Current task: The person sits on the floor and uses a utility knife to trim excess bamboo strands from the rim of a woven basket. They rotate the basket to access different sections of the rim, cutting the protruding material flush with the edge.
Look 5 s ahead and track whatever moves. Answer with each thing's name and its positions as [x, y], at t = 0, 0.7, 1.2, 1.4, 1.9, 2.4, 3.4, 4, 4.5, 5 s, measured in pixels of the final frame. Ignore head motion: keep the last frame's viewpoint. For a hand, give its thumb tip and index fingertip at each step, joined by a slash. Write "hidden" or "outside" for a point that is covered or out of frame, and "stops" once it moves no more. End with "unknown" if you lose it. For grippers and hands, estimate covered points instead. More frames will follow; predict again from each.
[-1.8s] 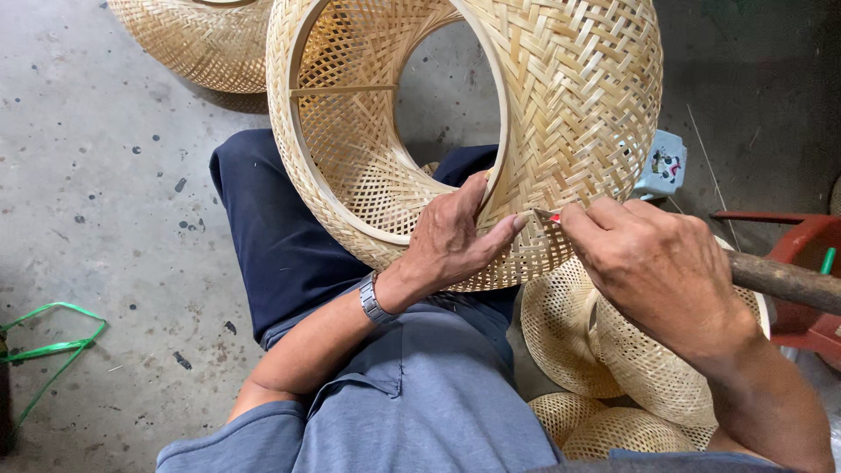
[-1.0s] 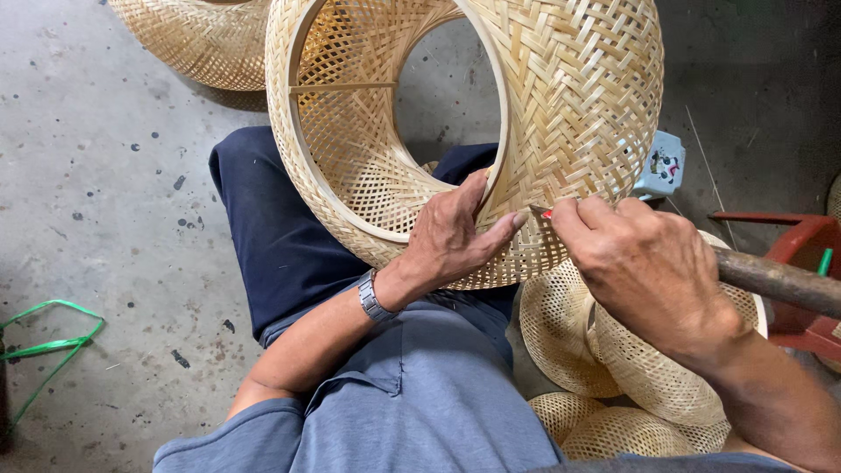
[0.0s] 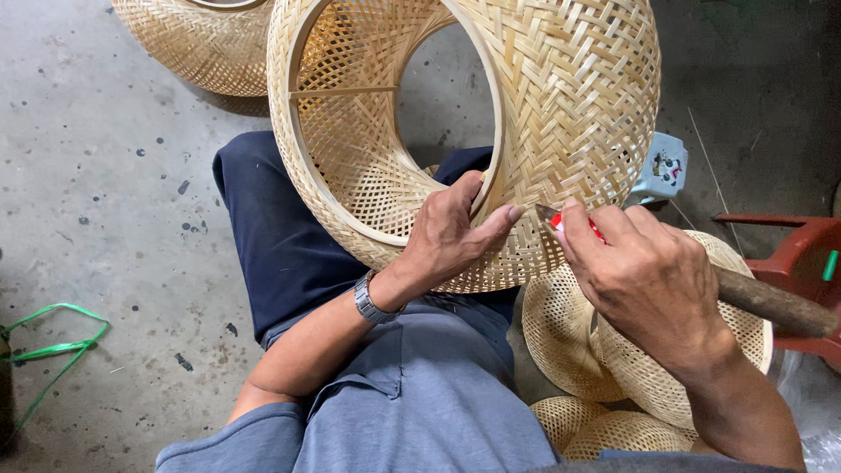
large woven bamboo basket: [465, 113] [466, 115] [464, 114] [465, 114] [466, 114] [465, 113] [464, 112] [465, 113] [467, 110] [469, 82]
knife with wooden handle and red grip: [690, 272] [695, 269] [668, 285] [672, 289] [703, 272] [700, 265] [710, 262] [710, 261] [698, 178] [652, 185]
left hand: [517, 210]/[497, 196] [518, 212]/[493, 198] [518, 209]/[503, 190] [516, 210]/[494, 185] [513, 216]/[503, 154] [521, 210]/[508, 169] [521, 204]/[523, 169] [524, 206]/[525, 162] [511, 179]/[502, 191] [514, 128]/[530, 75]
right hand: [565, 241]/[572, 208] [583, 223]/[583, 202] [575, 222]/[575, 199] [563, 238]/[574, 211] [574, 227]/[584, 198] [583, 226]/[583, 199] [577, 216]/[593, 195] [592, 212]/[598, 195] [632, 164]/[698, 99] [592, 163]/[643, 107]

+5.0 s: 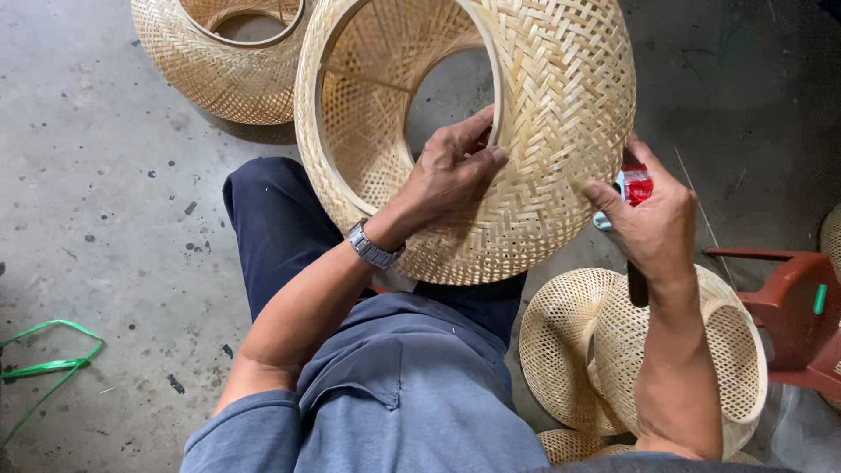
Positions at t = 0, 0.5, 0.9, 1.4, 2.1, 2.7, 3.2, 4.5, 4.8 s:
large woven bamboo basket: [467, 108] [454, 119] [452, 123] [448, 122] [446, 121] [446, 119] [445, 118] [446, 111] [446, 110]
knife with wooden handle and red grip: [636, 204] [612, 241] [627, 267] [631, 244] [625, 243] [644, 244] [637, 242] [663, 225] [663, 220]
left hand: [507, 149]/[522, 102] [495, 200]/[487, 163] [489, 196]/[486, 175] [490, 196]/[486, 168] [490, 200]/[485, 172] [489, 201]/[487, 169] [489, 197]/[485, 171] [491, 202]/[489, 169] [489, 205]/[488, 169]
right hand: [580, 183]/[626, 134] [606, 237]/[601, 218] [559, 244]/[570, 200] [527, 232]/[533, 196] [529, 225]/[533, 200] [547, 213]/[543, 189] [540, 214]/[537, 189] [552, 225]/[541, 193] [553, 218]/[544, 190]

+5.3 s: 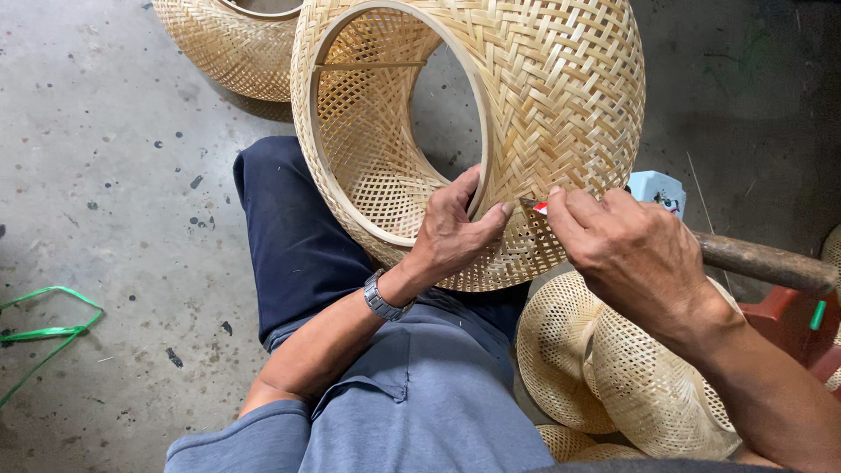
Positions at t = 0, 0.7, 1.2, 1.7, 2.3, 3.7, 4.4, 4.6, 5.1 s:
large woven bamboo basket: [470, 108] [470, 105] [469, 104] [467, 105] [466, 105] [460, 93] [497, 100] [556, 91] [677, 86]
knife with wooden handle and red grip: [683, 244] [687, 240] [675, 254] [674, 256] [669, 258] [553, 266] [556, 281] [505, 301] [451, 269]
left hand: [506, 205]/[506, 163] [508, 204]/[510, 166] [506, 203]/[507, 164] [512, 198]/[505, 180] [516, 200]/[506, 171] [537, 234]/[551, 190] [519, 196]/[525, 135] [514, 159]/[530, 91] [517, 185]/[554, 109]
right hand: [572, 222]/[562, 194] [576, 227]/[559, 192] [569, 219]/[564, 194] [559, 224]/[565, 196] [560, 226]/[562, 198] [588, 223]/[568, 213] [609, 235]/[575, 217] [572, 229]/[539, 217] [539, 191]/[504, 173]

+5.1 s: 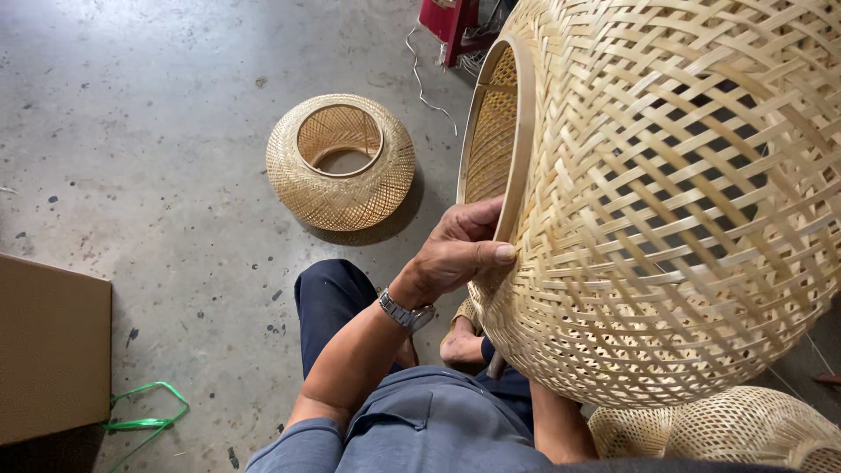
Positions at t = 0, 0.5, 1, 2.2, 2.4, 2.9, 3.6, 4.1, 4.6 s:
large woven bamboo basket: [657, 184] [512, 176] [493, 190] [532, 226] [537, 228] [550, 228] [567, 232] [569, 232] [596, 238]
knife with wooden handle and red grip: [498, 363] [581, 306] [748, 193] [624, 173] [621, 184] [644, 228] [666, 300] [682, 326] [693, 342]
left hand: [507, 252]/[533, 201] [399, 202]/[441, 200] [400, 246]/[430, 240] [413, 271]/[434, 269] [414, 269]/[437, 269] [403, 269]/[430, 270] [438, 302]/[392, 259] [443, 306]/[394, 254] [511, 312]/[515, 267]
right hand: [576, 286]/[542, 271] [658, 262]/[615, 251] [682, 176]/[715, 175] [621, 187]/[624, 181] [619, 190]/[620, 190] [595, 197]/[602, 204] [646, 275]/[663, 257] [667, 295]/[680, 282] [685, 304]/[695, 297]

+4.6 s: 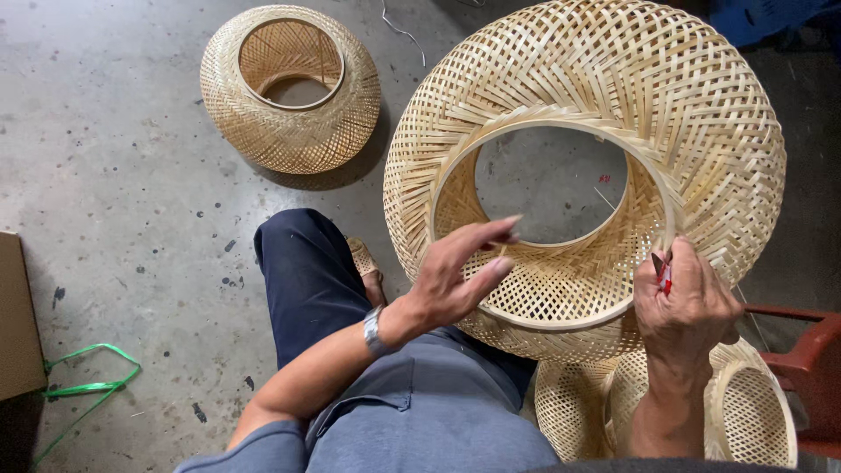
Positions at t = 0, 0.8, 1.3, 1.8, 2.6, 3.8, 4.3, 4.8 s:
large woven bamboo basket: [585, 181] [492, 150] [493, 183] [477, 176] [493, 180] [476, 179] stops
knife with wooden handle and red grip: [671, 285] [638, 300] [614, 297] [586, 328] [634, 284] [646, 300] [638, 298] [663, 296]
left hand: [504, 268]/[505, 217] [526, 131]/[537, 107] [491, 139]/[507, 129] [480, 173]/[481, 146] [510, 253]/[514, 190] [517, 259]/[529, 221] [515, 254]/[526, 221] [511, 251]/[523, 226]
right hand: [667, 249]/[678, 242] [606, 263]/[626, 252] [575, 275]/[621, 236] [604, 291]/[602, 269] [626, 285]/[630, 255] [558, 282]/[555, 248] [555, 274]/[549, 243] [554, 285]/[543, 256]

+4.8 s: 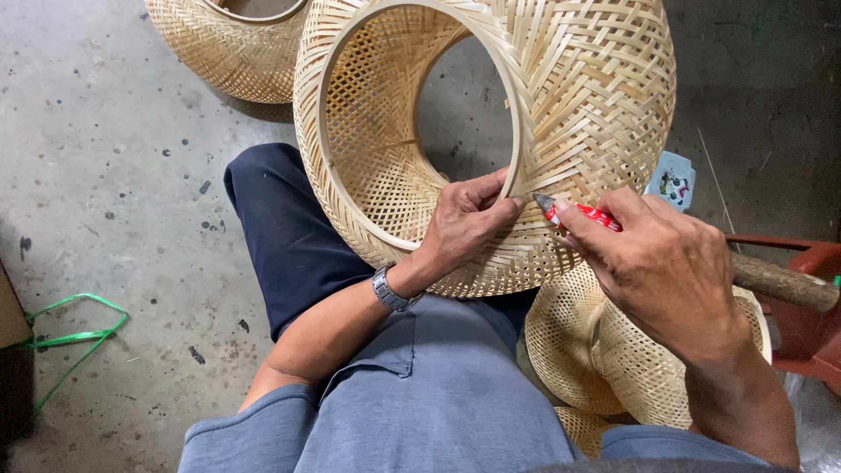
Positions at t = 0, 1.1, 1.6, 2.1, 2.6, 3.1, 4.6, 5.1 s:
large woven bamboo basket: [485, 116] [487, 110] [483, 109] [483, 107] [482, 106] [491, 118] [503, 121] [505, 118]
knife with wooden handle and red grip: [694, 258] [683, 251] [619, 220] [624, 217] [616, 219] [621, 210] [628, 212] [630, 211]
left hand: [519, 202]/[533, 173] [520, 202]/[532, 169] [521, 202]/[534, 167] [523, 202]/[537, 169] [524, 200]/[539, 172] [521, 185]/[537, 165] [528, 184]/[539, 174] [531, 179]/[540, 169]
right hand: [568, 242]/[558, 209] [569, 249]/[574, 194] [543, 223]/[538, 185] [540, 217]/[537, 185] [539, 211]/[537, 186] [543, 198]/[536, 174] [539, 204]/[547, 178] [540, 201]/[552, 178]

